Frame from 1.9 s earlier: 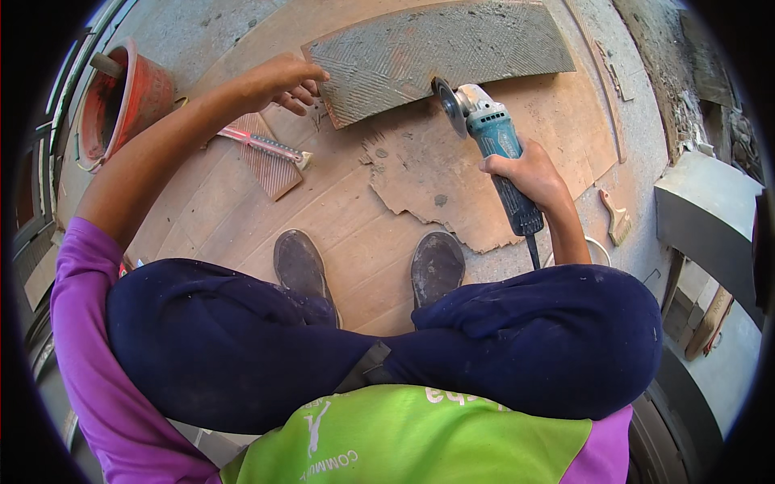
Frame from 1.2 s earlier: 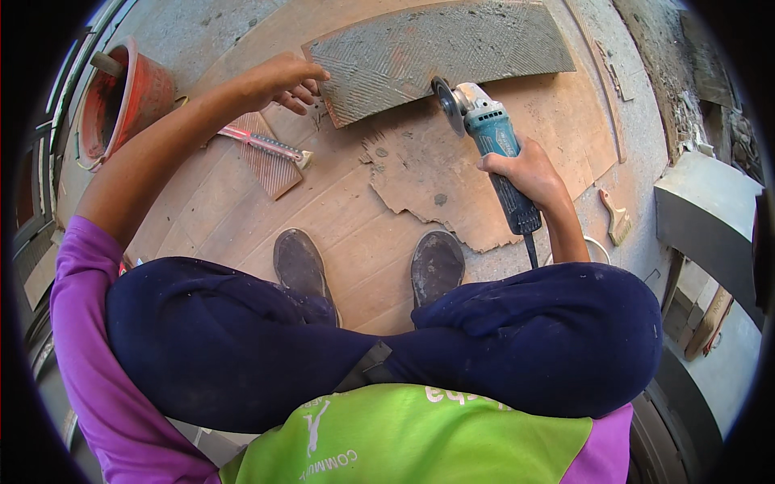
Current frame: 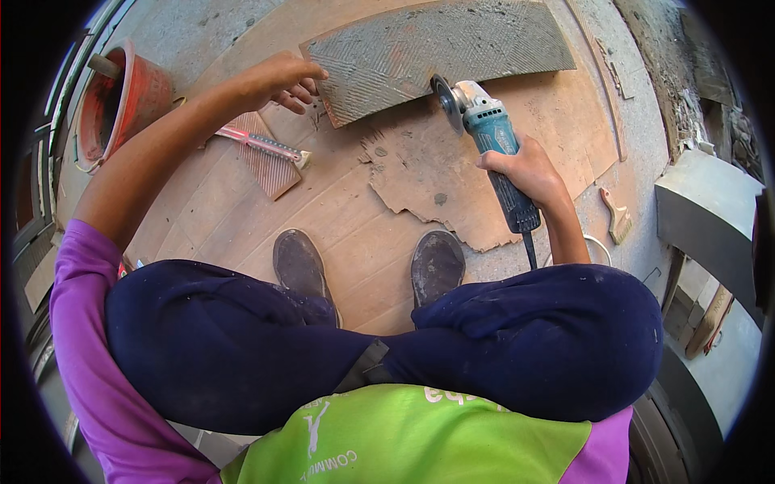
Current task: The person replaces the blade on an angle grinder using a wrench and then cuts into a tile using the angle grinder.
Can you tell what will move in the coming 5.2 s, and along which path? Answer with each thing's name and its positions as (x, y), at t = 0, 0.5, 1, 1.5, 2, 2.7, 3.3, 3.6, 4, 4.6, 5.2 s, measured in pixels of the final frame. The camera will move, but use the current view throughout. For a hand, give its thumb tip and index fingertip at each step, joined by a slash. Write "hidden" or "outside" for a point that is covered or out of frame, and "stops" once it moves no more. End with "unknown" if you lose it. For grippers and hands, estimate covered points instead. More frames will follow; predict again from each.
teal angle grinder: (492, 138) (493, 138) (494, 138) (492, 138) (504, 149) (513, 151) (512, 145) (509, 144) stops
right hand: (485, 163)/(500, 155) (485, 163)/(500, 156) (485, 163)/(500, 157) (484, 163)/(499, 157) (493, 174)/(504, 167) (501, 176)/(511, 169) (499, 168)/(512, 163) stops

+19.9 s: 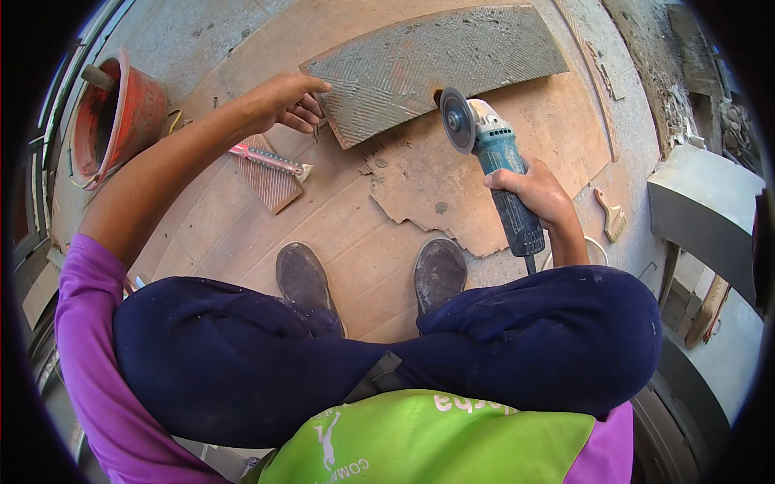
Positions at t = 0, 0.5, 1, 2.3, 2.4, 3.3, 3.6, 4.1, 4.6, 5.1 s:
teal angle grinder: (500, 156) (493, 152) stops

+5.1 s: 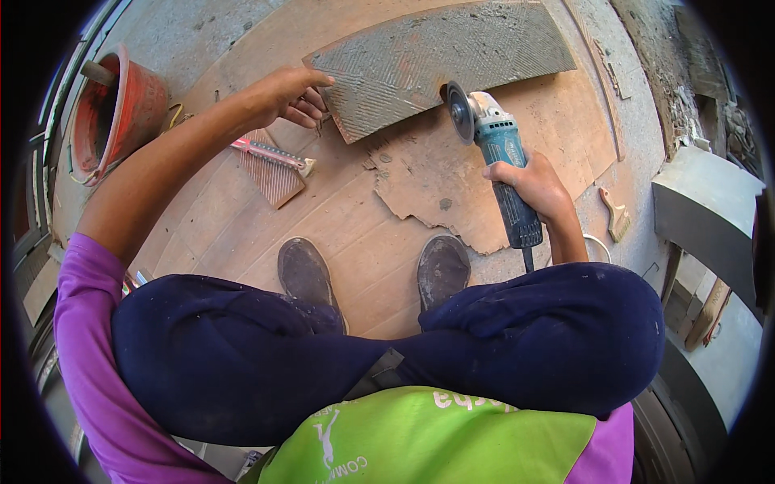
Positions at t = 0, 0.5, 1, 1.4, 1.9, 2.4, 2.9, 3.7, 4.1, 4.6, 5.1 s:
teal angle grinder: (501, 149) (501, 151) (501, 152) (509, 161) (500, 155) (497, 170) (489, 159) (488, 155) (488, 154) stops
right hand: (491, 174)/(503, 171) (491, 174)/(502, 171) (490, 173)/(501, 172) (497, 183)/(507, 179) (486, 177)/(497, 174) (483, 191)/(494, 186) (475, 179)/(485, 176) (475, 176)/(486, 172) (473, 178)/(490, 171) (482, 178)/(495, 172) (482, 177)/(495, 174)

